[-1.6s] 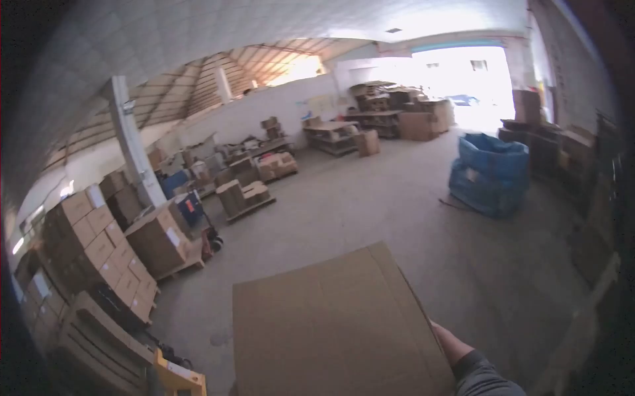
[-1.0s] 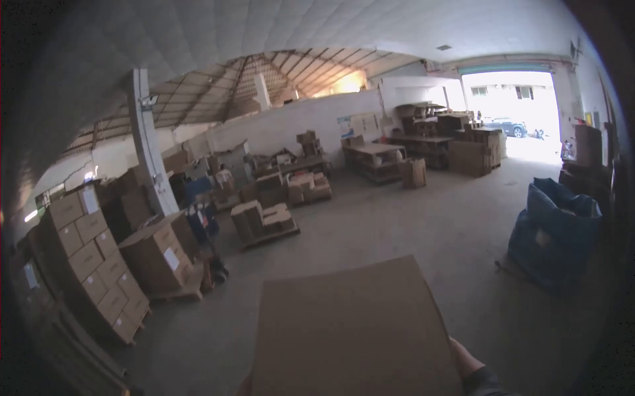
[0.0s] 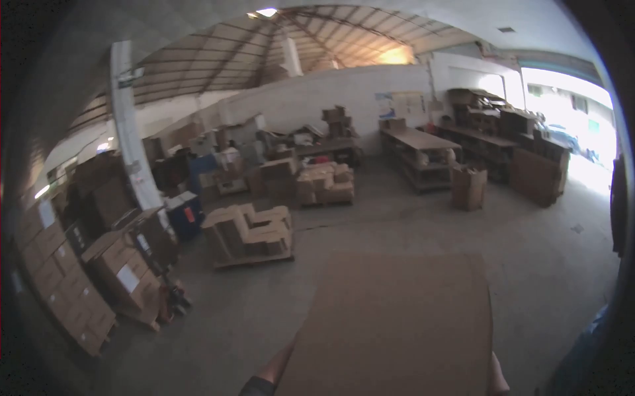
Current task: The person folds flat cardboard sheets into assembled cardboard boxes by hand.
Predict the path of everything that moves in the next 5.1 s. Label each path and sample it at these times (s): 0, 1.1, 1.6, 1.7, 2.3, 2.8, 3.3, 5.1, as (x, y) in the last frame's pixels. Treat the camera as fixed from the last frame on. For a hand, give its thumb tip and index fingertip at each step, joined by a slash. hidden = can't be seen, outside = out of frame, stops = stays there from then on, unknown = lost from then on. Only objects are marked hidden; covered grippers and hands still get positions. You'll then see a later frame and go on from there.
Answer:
stack of flat cardboard sheets: (397, 332) (426, 153) (432, 144) (433, 141) (437, 132) (440, 137) (441, 139) (448, 145)
left hand: (323, 329)/(323, 336) (405, 152)/(406, 153) (414, 135)/(414, 135) unknown
right hand: (481, 332)/(470, 344) (446, 159)/(444, 162) (452, 161)/(449, 164) unknown

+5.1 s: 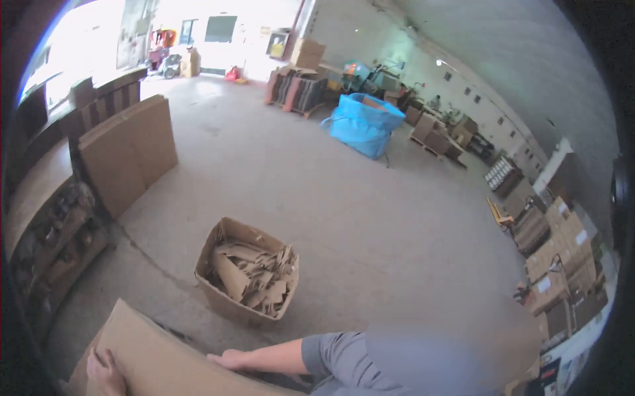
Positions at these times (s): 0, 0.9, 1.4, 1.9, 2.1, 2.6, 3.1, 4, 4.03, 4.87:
stack of flat cardboard sheets: (164, 371) (159, 360) (158, 359) (160, 374) (162, 383) (159, 386) outside outside stops
left hand: (109, 341)/(98, 336) (101, 344)/(90, 347) (102, 343)/(90, 348) (103, 347)/(93, 349) (105, 349)/(94, 351) stops
right hand: (204, 353)/(225, 366) (203, 350)/(216, 363) (202, 350)/(220, 362) (200, 353)/(222, 361) (202, 354)/(223, 363) (205, 351)/(224, 363) (226, 365)/(237, 364) (225, 367)/(230, 370) (223, 366)/(229, 369) (219, 357)/(232, 360)

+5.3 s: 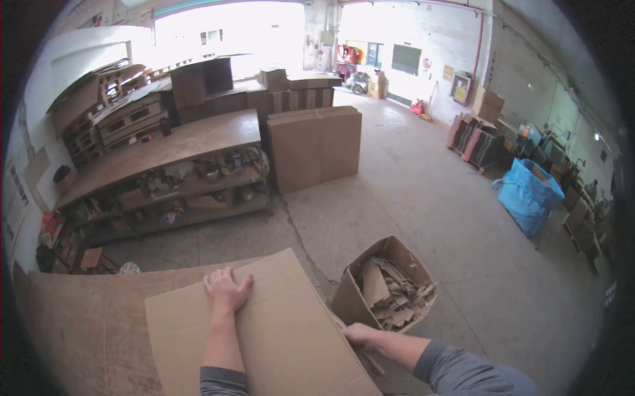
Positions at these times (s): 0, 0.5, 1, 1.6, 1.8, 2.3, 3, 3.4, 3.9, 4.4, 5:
stack of flat cardboard sheets: (256, 332) (253, 332) (253, 333) (253, 332) (253, 332) (254, 332) (264, 334) (268, 330) (270, 326) (269, 333) (273, 328)
bundle of thin cardboard strips: (359, 348) (362, 348) (360, 354) (363, 342) (363, 345) (364, 350) (359, 339) (353, 348) (350, 351) (359, 332) (384, 331)
right hand: (337, 335)/(341, 340) (331, 330)/(339, 341) (329, 331)/(335, 345) (328, 319)/(339, 336) (328, 319)/(339, 337) (331, 324)/(333, 339) (336, 327)/(346, 330) (331, 324)/(336, 334) (328, 319)/(327, 341) (338, 321)/(357, 322) (380, 331)/(385, 331)

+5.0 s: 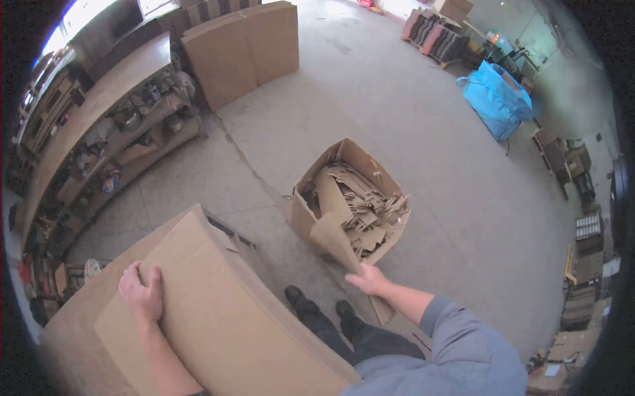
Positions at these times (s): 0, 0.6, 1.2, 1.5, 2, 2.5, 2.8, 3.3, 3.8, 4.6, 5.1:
stack of flat cardboard sheets: (213, 317) (210, 325) (197, 329) (195, 328) (216, 332) (212, 330) (209, 328) (209, 330) (199, 321) (207, 322) (218, 329)
bundle of thin cardboard strips: (352, 265) (363, 210) (363, 210) (363, 210) (363, 210) (363, 210) (363, 210) (363, 210) (363, 210) (363, 210) hidden
bundle of thin cardboard strips: hidden hidden hidden hidden (309, 299) (315, 319) (316, 312) (307, 318) (313, 308) (320, 252) (359, 210)
right hand: (347, 276)/(352, 272) (292, 292)/(298, 305) (279, 324)/(295, 327) (276, 299)/(278, 330) (291, 279)/(312, 301) (276, 345)/(296, 312) (281, 332)/(285, 325) (288, 328)/(280, 329) (283, 325)/(284, 326) (317, 270)/(328, 267) (372, 210)/(387, 204)

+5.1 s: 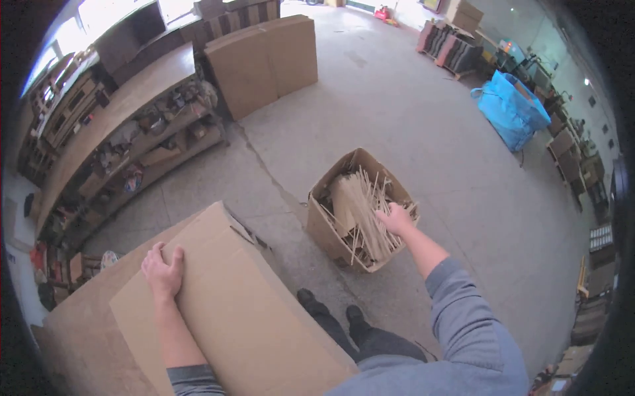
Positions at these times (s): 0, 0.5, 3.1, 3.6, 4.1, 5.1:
stack of flat cardboard sheets: (228, 312) (223, 333) hidden hidden (217, 351) (221, 335)
left hand: (177, 249)/(164, 248) (113, 352)/(118, 345) unknown
right hand: (377, 212)/(392, 208) (335, 318)/(333, 317) unknown

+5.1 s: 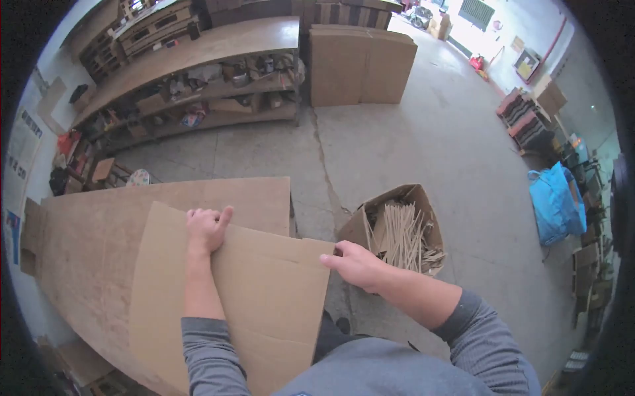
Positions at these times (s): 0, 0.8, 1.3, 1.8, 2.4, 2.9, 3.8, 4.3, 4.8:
stack of flat cardboard sheets: (238, 297) (242, 293) (238, 298) (239, 297) (238, 294) (236, 294) (241, 289) (259, 258) (247, 247)
L-shaped cardboard offcuts: (319, 253) (319, 262) (364, 325) (402, 253) (404, 252) (404, 252) (404, 252) hidden hidden
small rectangular cardboard offcuts: hidden hidden (314, 261) (316, 257) (318, 254) (318, 254) (433, 250) hidden hidden
left hand: (230, 208)/(216, 234) (230, 206)/(211, 232) (228, 206)/(211, 231) (226, 206)/(211, 232) (232, 204)/(212, 229) (229, 205)/(210, 228) (218, 208)/(211, 230) (235, 209)/(229, 225) (212, 207)/(212, 219)
right hand: (322, 256)/(334, 258) (314, 259)/(322, 266) (387, 305)/(382, 302) (411, 249)/(420, 255) (320, 257)/(324, 266) (313, 260)/(320, 263) (430, 252)/(438, 249) (382, 241)/(399, 226) (374, 252)/(391, 236)

